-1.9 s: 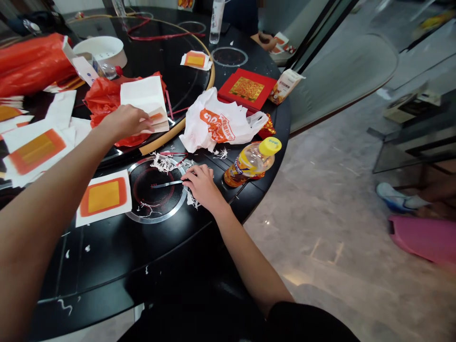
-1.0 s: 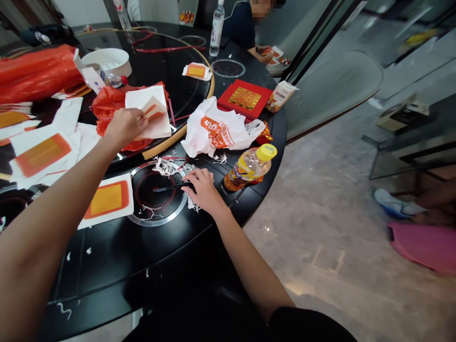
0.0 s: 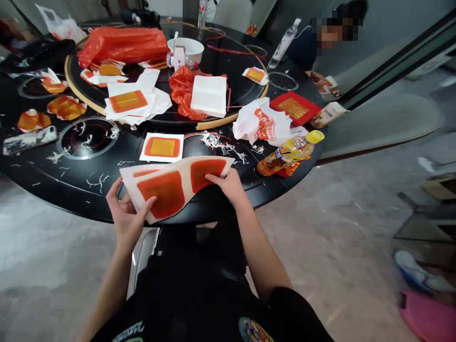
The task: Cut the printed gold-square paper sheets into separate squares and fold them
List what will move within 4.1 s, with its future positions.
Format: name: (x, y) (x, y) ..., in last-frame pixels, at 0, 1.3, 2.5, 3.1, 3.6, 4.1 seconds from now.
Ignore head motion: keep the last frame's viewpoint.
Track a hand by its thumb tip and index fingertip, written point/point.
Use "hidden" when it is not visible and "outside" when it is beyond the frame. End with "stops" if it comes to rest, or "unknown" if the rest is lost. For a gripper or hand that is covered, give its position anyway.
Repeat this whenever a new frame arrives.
white paper sheet with orange and gold squares: (178, 184) (179, 179) (184, 191) (183, 196) (205, 183) (201, 181)
left hand: (155, 196)/(126, 179) (159, 195)/(152, 192) (170, 208)/(171, 209) (161, 205)/(176, 202) (169, 188)/(166, 183) (179, 182)/(176, 177)
right hand: (204, 176)/(205, 171) (207, 184)/(210, 179) (206, 196)/(205, 191) (214, 200)/(212, 174) (231, 187)/(234, 184) (222, 187)/(224, 184)

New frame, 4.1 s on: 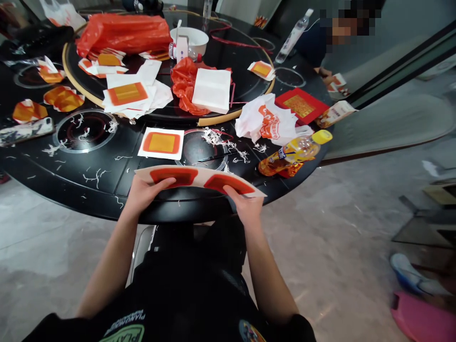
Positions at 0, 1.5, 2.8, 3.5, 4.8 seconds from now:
white paper sheet with orange and gold squares: (199, 180) (189, 207) (176, 181) (180, 183) (199, 195)
left hand: (177, 180)/(174, 174) (166, 222)/(186, 205) (154, 192)/(156, 201) (160, 183)/(154, 182) (169, 197)/(173, 178)
right hand: (221, 186)/(224, 183) (220, 229)/(199, 217) (210, 193)/(214, 184) (209, 185)/(208, 183) (216, 217)/(202, 209)

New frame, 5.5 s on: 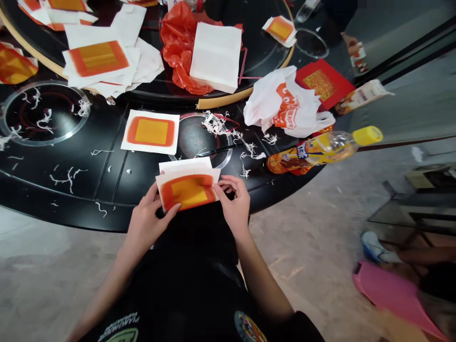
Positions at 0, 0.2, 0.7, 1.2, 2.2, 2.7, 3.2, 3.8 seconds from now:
left hand: (178, 204)/(174, 204) (178, 201)/(174, 201) (177, 195)/(171, 201) (171, 203)/(165, 216) (171, 207)/(166, 214) (171, 207)/(165, 218) (170, 207)/(164, 219) (168, 203)/(162, 200)
right hand: (215, 184)/(221, 178) (209, 181)/(214, 169) (191, 195)/(194, 168) (190, 193)/(197, 167) (180, 207)/(188, 175) (182, 210)/(189, 179) (180, 210)/(188, 176) (182, 202)/(188, 174)

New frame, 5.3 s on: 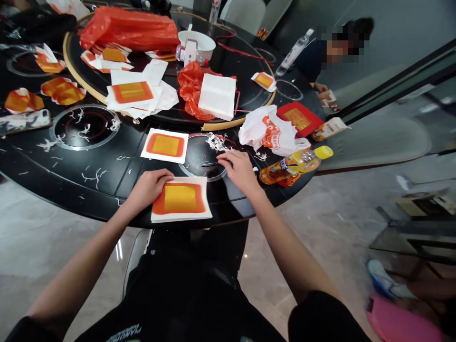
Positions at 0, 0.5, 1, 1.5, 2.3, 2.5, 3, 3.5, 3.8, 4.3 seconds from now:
white paper sheet with orange and gold squares: (181, 199) (171, 201) (172, 200) (172, 200) (169, 204) stops
slim black craft knife: (217, 163) (221, 158) (216, 195) (207, 186) (210, 197) (208, 195) (205, 194) (204, 194) (202, 194) (200, 191)
left hand: (169, 177)/(173, 183) (188, 183)/(190, 183) (186, 178)/(188, 185) (189, 187)/(193, 186) (198, 222)/(204, 196) (197, 222)/(204, 196) (193, 215)/(202, 197) (185, 214)/(190, 193) stops
right hand: (219, 162)/(216, 163) (223, 159)/(218, 159) (225, 195)/(216, 193) (209, 189)/(206, 187) (212, 192)/(206, 195) (211, 191)/(203, 194) (205, 188)/(199, 191) (203, 190)/(198, 192) (203, 189)/(197, 191) (199, 184)/(192, 188)

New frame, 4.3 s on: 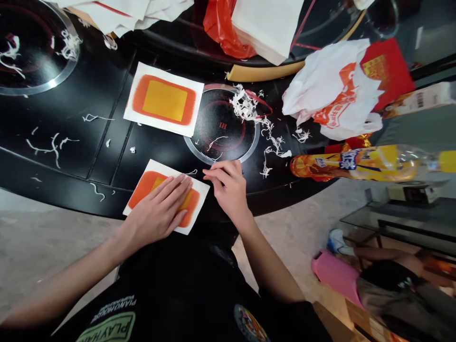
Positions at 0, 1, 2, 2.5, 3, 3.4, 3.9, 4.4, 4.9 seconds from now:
white paper sheet with orange and gold squares: (167, 196) (168, 203) (167, 200) (167, 200) (172, 205) (167, 208) (160, 217) (166, 101) (167, 100)
slim black craft knife: (209, 177) (201, 182) (196, 173) (188, 164) (203, 157) (228, 164) (228, 164) (233, 170) (232, 177)
left hand: (186, 210)/(194, 183) (183, 213)/(182, 177) (181, 212)/(183, 178) (182, 212)/(185, 180) (185, 218)/(185, 186) (183, 222)/(183, 191) (135, 221)/(173, 207) (163, 116)/(185, 94) (190, 124)/(197, 87)
right hand: (210, 170)/(200, 174) (199, 177)/(191, 179) (194, 167)/(187, 172) (186, 157)/(179, 163) (207, 158)/(205, 154) (178, 210)/(181, 173) (198, 204)/(208, 173) (215, 184)/(222, 161) (235, 181)/(233, 166)

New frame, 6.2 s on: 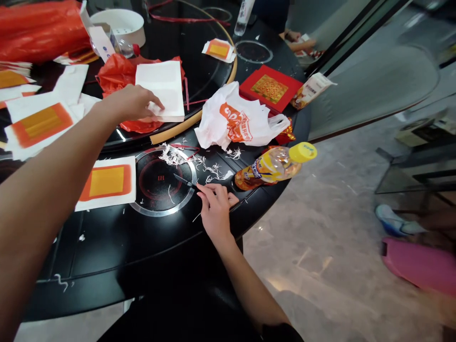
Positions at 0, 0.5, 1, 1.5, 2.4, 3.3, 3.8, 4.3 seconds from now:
left hand: (157, 116)/(156, 107) (157, 111)/(155, 107) (167, 112)/(160, 108) (163, 109)/(160, 108) (180, 116)/(181, 111) (179, 110)/(186, 108) (178, 105)/(184, 101) (170, 104)/(181, 91)

